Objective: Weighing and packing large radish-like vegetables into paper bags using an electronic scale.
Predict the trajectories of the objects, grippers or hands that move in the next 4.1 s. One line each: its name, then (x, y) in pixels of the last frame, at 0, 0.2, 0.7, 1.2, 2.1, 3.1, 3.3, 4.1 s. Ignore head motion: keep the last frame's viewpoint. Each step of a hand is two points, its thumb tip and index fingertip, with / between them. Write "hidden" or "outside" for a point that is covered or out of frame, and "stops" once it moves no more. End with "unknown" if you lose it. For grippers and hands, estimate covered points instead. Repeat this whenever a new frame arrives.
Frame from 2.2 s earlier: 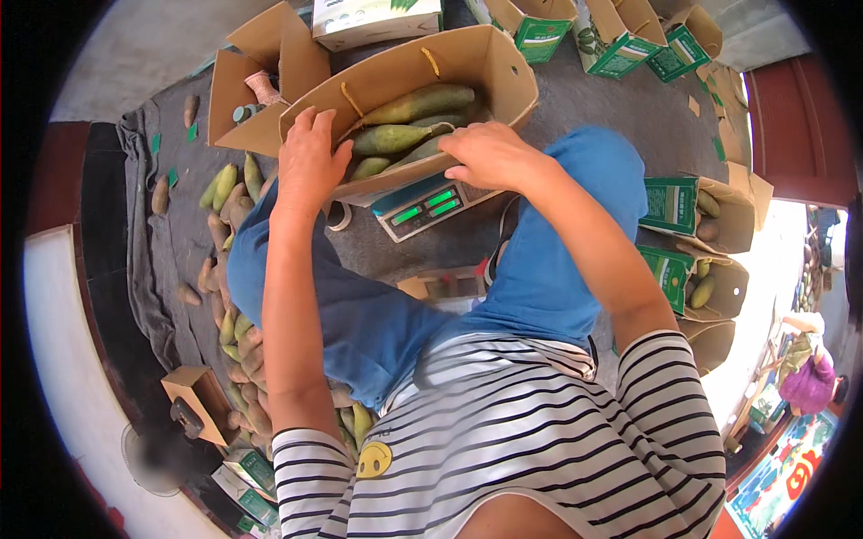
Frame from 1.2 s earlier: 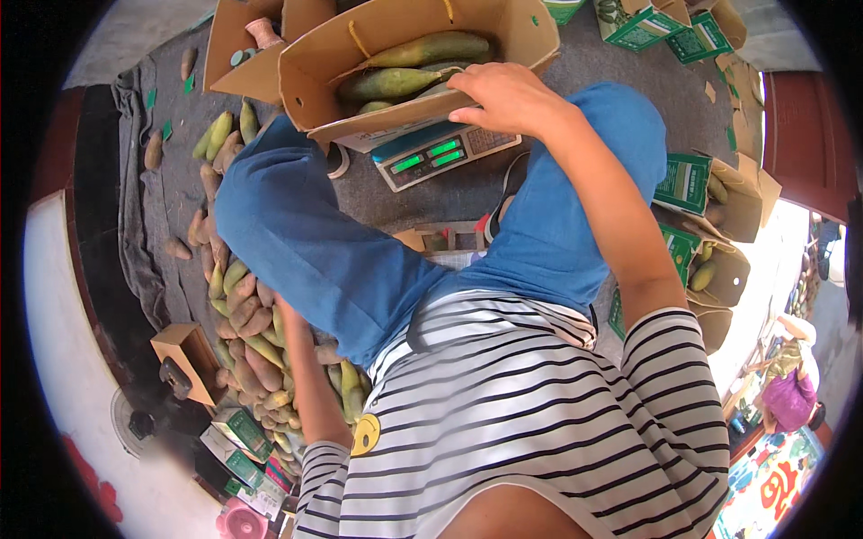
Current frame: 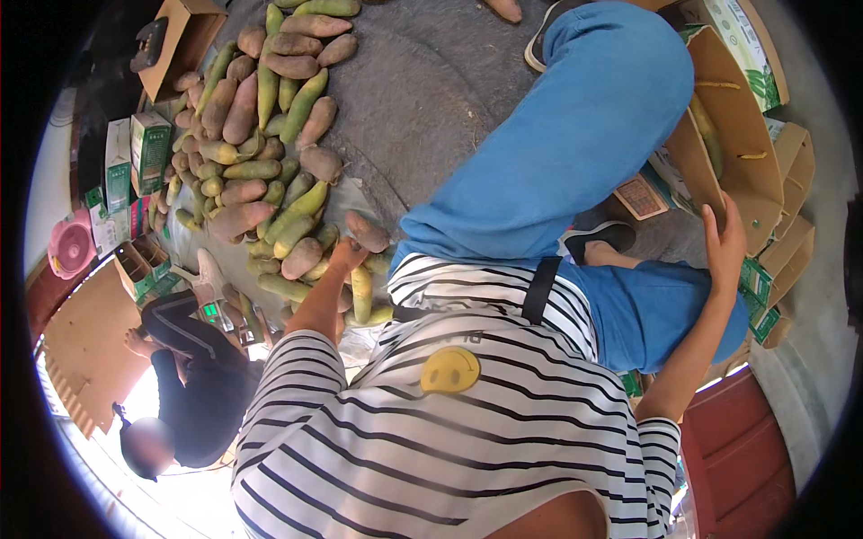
cardboard carton with yellow rope handles: (728, 135) (734, 134) (719, 140) (724, 157) (727, 154) (731, 162) (733, 166) (730, 151)
short reddish-brown radish: (365, 230) (374, 230) (354, 203) (724, 38) hidden (717, 196) stops
left hand: (366, 251)/(351, 245) (386, 226)/(367, 233) (367, 188)/(367, 198) unknown
right hand: (708, 205)/(719, 189) (711, 207)/(723, 193) (698, 208)/(714, 193) (693, 208)/(708, 191) (732, 204)/(733, 198) (718, 180)/(721, 178) (731, 174)/(733, 173) (696, 133)/(694, 127)

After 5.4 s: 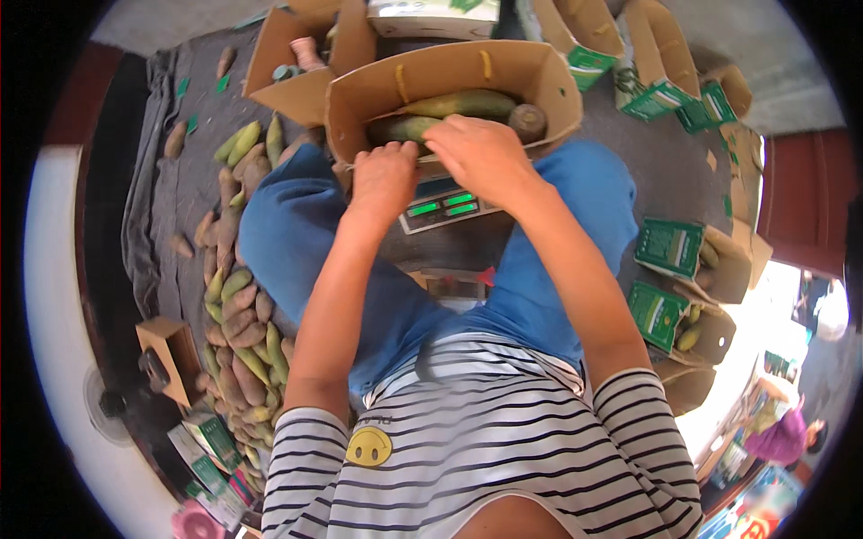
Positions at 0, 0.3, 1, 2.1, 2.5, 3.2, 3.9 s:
left hand: (417, 172)/(408, 158) (421, 168)/(414, 157) (424, 173)/(417, 160) (428, 170)/(417, 141) (346, 107)/(335, 100) (348, 122)/(345, 124) (328, 122)/(325, 126)
right hand: (436, 149)/(436, 141) (451, 157)/(451, 146) (457, 171)/(460, 161) (451, 167)/(453, 159) (446, 168)/(453, 161) (558, 76)/(555, 64) (553, 85)/(557, 94)

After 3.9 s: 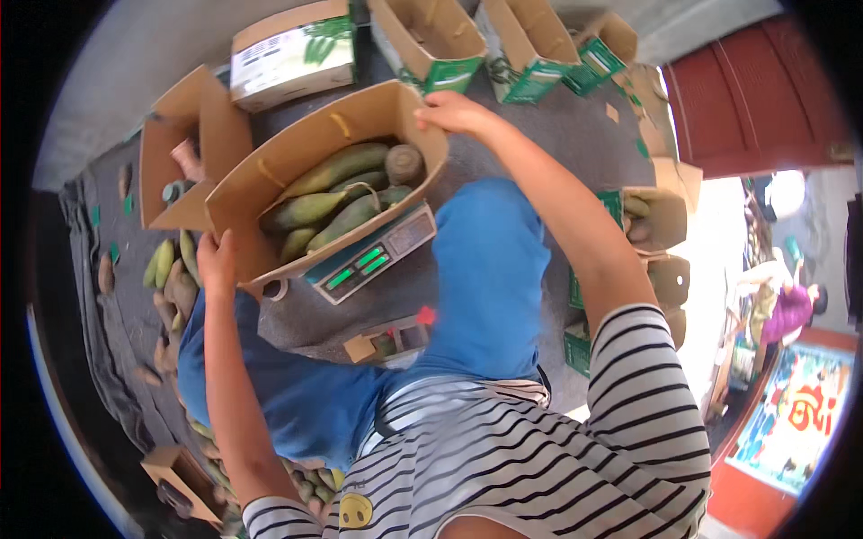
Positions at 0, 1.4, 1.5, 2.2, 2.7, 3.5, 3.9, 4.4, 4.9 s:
cardboard carton with yellow rope handles: (328, 189) (606, 154) (610, 156) (618, 143) stops
cardboard carton with yellow rope handles: (429, 40) (429, 40) (429, 40) (429, 40) (439, 49) (505, 126) (450, 91) (327, 190) (330, 182)
short reddish-brown radish: (405, 164) (639, 159) (633, 163) hidden hidden hidden hidden hidden hidden
left hand: (223, 233)/(222, 237) (527, 169)/(522, 163) (525, 174)/(521, 166) (293, 271)/(288, 253) (321, 275)/(315, 251) (326, 272)/(318, 253) (332, 275)/(321, 257) (358, 306)/(346, 285) (356, 288)/(346, 275)
right hand: (417, 116)/(424, 122) (660, 134)/(664, 133) (658, 142)/(664, 139) (496, 96)/(491, 88) (469, 90)/(477, 90) (499, 158)/(505, 146) (488, 144)/(485, 132) (387, 217)/(377, 207) (381, 215)/(382, 201)

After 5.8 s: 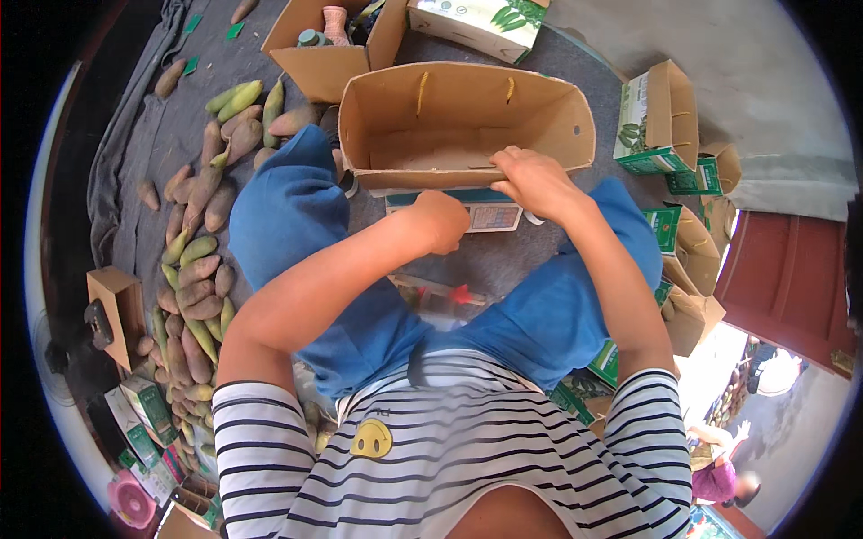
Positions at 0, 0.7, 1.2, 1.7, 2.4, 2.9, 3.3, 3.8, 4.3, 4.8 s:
cardboard carton with yellow rope handles: (464, 128) (455, 125) (456, 124) (453, 123) (467, 109) (470, 107) (470, 105) (473, 105) (472, 105) (467, 101)
long green radish with thin root: hidden hidden hidden (349, 445) (349, 445) (364, 441) (320, 410) (261, 331) (242, 329) (242, 329)
curved green radish: hidden hidden hidden (341, 418) (341, 418) (341, 418) (338, 393) (286, 366) (312, 359) (315, 345)
left hand: (451, 250)/(441, 235) (457, 244)/(463, 225) (483, 226)/(488, 211) (261, 347)/(250, 341) (363, 415)/(346, 410) (360, 406)/(360, 410) (326, 354)/(327, 354) (289, 296)/(287, 293) (325, 356)/(310, 346) (337, 348)/(321, 338)
right hand: (499, 183)/(501, 163) (500, 185)/(499, 166) (508, 177)/(506, 165) (507, 176)/(507, 160) (510, 172)/(505, 159) stops

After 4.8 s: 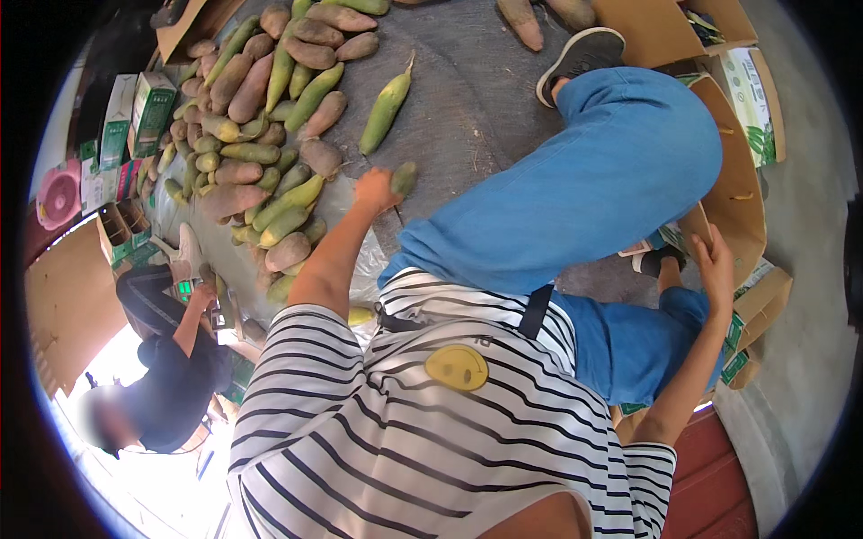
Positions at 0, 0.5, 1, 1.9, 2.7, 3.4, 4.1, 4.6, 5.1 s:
cardboard carton with yellow rope handles: (728, 175) (737, 200) (736, 189) (727, 187) (728, 182) (732, 186) (719, 181) (715, 181) (706, 182)
curved green radish: (398, 182) (494, 126) (482, 137) stops
short green radish: (283, 226) (287, 222) (290, 218) (365, 176) (397, 154) stops
oblong pinkish-brown radish: (287, 252) (287, 252) (316, 238) (373, 212) (440, 150) stops
thick green radish with yellow tip: (289, 202) (289, 202) (289, 202) (289, 202) (289, 202) (290, 203) (318, 201) (373, 150) (692, 74)
left hand: (397, 198)/(391, 177) (321, 207)/(305, 179) (303, 243)/(302, 229) (377, 222)/(374, 186) (340, 220)/(330, 204) (281, 235)/(258, 219) (320, 227)/(307, 228) (366, 177)/(353, 179) (594, 113)/(595, 25)
right hand: (697, 236)/(699, 223) (704, 253)/(706, 241) (700, 243)/(704, 231) (694, 238)/(698, 224) (697, 238)/(701, 225) (698, 239)/(701, 227) (697, 236)/(702, 223) (695, 232)/(701, 221) (687, 232)/(693, 221)

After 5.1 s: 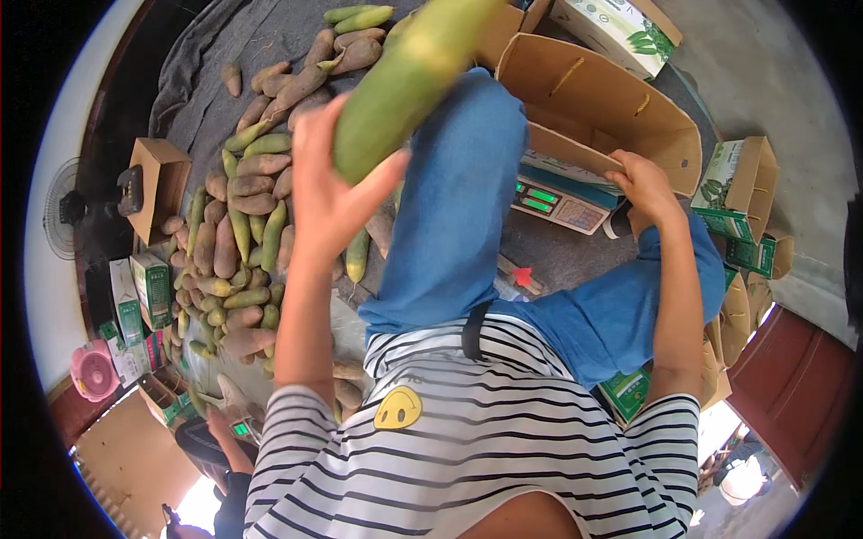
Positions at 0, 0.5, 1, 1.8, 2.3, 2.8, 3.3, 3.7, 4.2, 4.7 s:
cardboard carton with yellow rope handles: (600, 119) (605, 104) (597, 106) (595, 107) (598, 113) (623, 136) (605, 111) (603, 111) (605, 104) (612, 107)
long green radish with thin root: (336, 192) (336, 192) (336, 192) (336, 192) (336, 192) (336, 192) (336, 192) (336, 192) (336, 190) (351, 181)
thick green radish with yellow tip: (405, 81) hidden hidden hidden (554, 115) stops
stubby brown radish: (304, 280) (304, 280) (304, 280) (322, 254) (331, 234) (547, 9) (558, 114) stops
left hand: (397, 159)/(356, 99) (603, 151)/(599, 122) (334, 195)/(324, 181) (337, 253)/(319, 265) (334, 225)/(340, 235) (585, 53)/outside (411, 68)/(397, 43) (343, 217)/(329, 214) (356, 225)/(332, 220) (370, 212)/(351, 212)

